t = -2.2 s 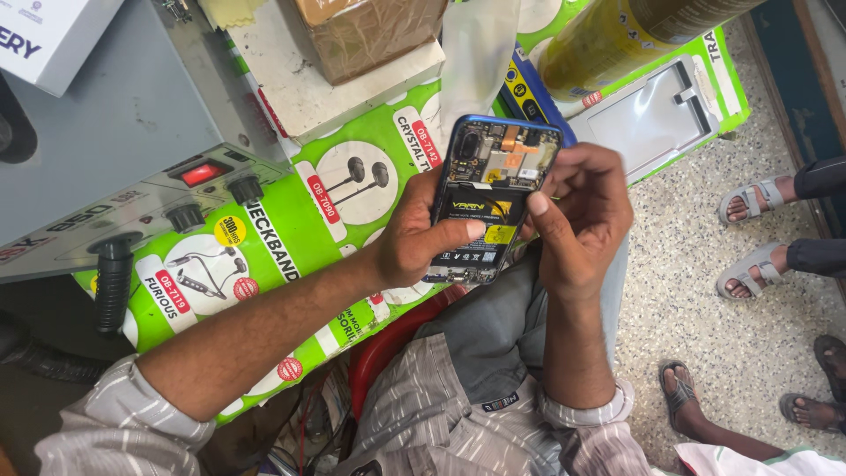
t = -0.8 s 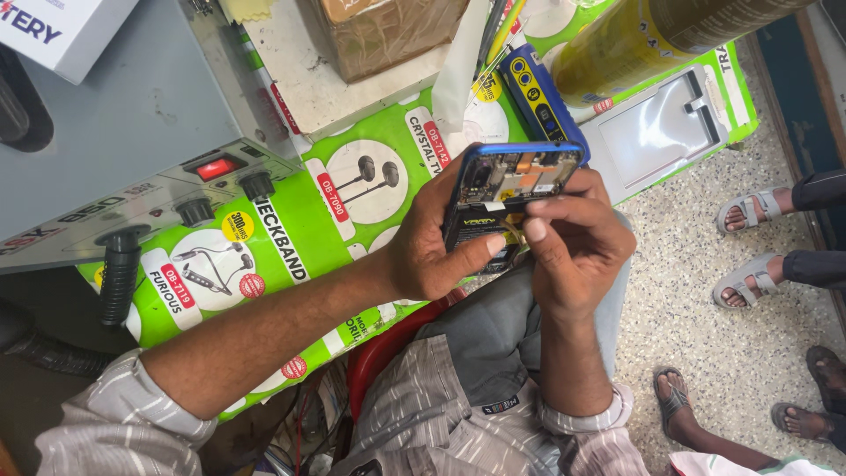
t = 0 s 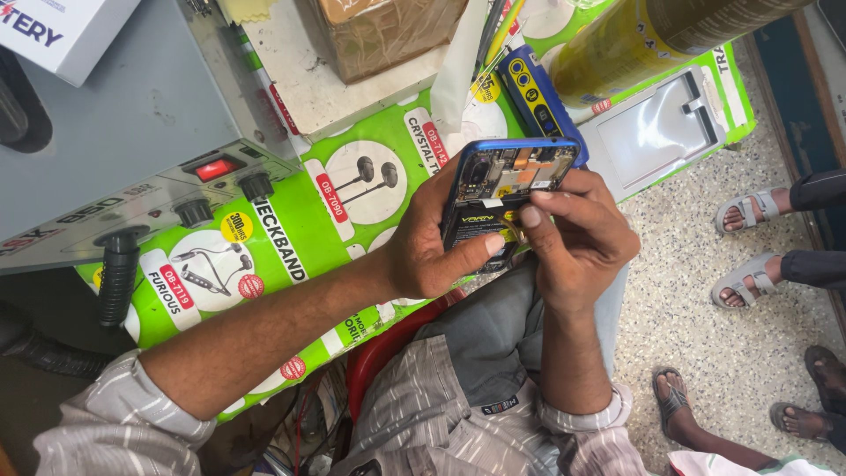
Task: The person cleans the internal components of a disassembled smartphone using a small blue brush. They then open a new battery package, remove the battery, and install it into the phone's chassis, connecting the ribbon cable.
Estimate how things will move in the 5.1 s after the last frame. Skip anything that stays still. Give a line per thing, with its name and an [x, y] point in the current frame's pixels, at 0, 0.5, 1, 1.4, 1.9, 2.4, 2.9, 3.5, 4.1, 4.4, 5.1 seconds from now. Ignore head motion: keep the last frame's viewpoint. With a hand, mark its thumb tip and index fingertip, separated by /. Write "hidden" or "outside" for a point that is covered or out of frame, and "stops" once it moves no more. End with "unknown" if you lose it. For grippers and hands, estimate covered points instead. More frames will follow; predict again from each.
blue smartphone with open back: [502, 201] [502, 197] [504, 203] [490, 199] [493, 199] [488, 199] [488, 198] [494, 206] [498, 208] [499, 209] [480, 213]
left hand: [491, 240]/[503, 169] [488, 233]/[500, 163] [488, 232]/[505, 180] [473, 199]/[503, 185] [476, 209]/[505, 185] [477, 225]/[503, 167] [479, 230]/[501, 173] [484, 241]/[504, 190] [490, 250]/[510, 200] [488, 248]/[508, 196] [478, 214]/[494, 182]
right hand: [526, 210]/[541, 193] [521, 226]/[542, 210] [523, 211]/[541, 202] [511, 214]/[530, 202] [517, 207]/[528, 198] [516, 216]/[562, 205] [509, 198]/[555, 202] [521, 210]/[626, 232] [516, 223]/[637, 262] [513, 229]/[620, 257] [496, 218]/[522, 205]

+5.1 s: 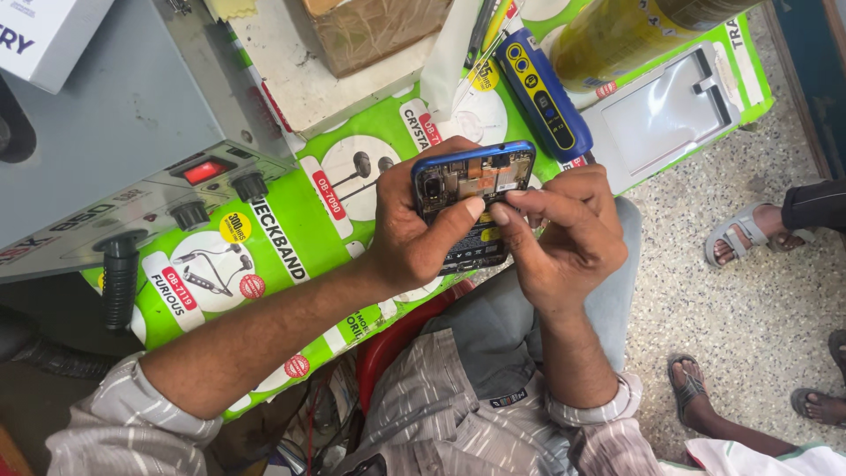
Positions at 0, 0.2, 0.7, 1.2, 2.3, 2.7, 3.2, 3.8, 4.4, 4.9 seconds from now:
blue smartphone with open back: [473, 204] [471, 202] [472, 202] [474, 201] [480, 210] [478, 210] [480, 212] [484, 218] stops
left hand: [471, 204]/[487, 171] [463, 213]/[484, 164] [458, 223]/[490, 173] [466, 224]/[489, 182] [471, 231]/[493, 175] [469, 233]/[493, 177] [466, 237]/[493, 182] [467, 237]/[494, 185] [472, 230]/[493, 183] [474, 231]/[492, 185]
right hand: [491, 209]/[517, 194] [491, 208]/[516, 192] [488, 205]/[511, 193] [487, 210]/[509, 198] [499, 215]/[516, 207] [500, 215]/[514, 206] [497, 219]/[513, 211] [500, 225]/[550, 189] [502, 223]/[517, 185] [502, 224]/[518, 191]

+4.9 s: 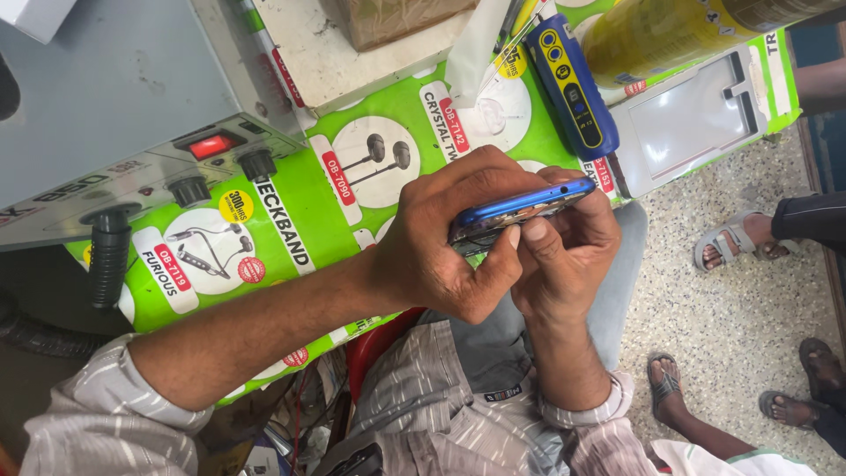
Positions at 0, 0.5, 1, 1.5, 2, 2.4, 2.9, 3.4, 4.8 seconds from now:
blue smartphone with open back: [517, 219] [525, 222] [530, 228] [525, 217] [534, 231] [529, 205] [518, 208] [525, 209] [530, 206]
left hand: [511, 233]/[540, 187] [520, 239]/[541, 195] [522, 244]/[538, 206] [523, 233]/[534, 199] [528, 242]/[541, 210] [519, 229]/[534, 188] [489, 182]/[532, 168] [492, 190]/[528, 166] [508, 151]/[546, 145]
right hand: [531, 225]/[551, 190] [537, 229]/[562, 192] [539, 234]/[565, 200] [540, 231]/[555, 191] [538, 243]/[564, 214] [540, 214]/[558, 183] [512, 219]/[552, 168] [494, 225]/[540, 161] [521, 192]/[540, 148]

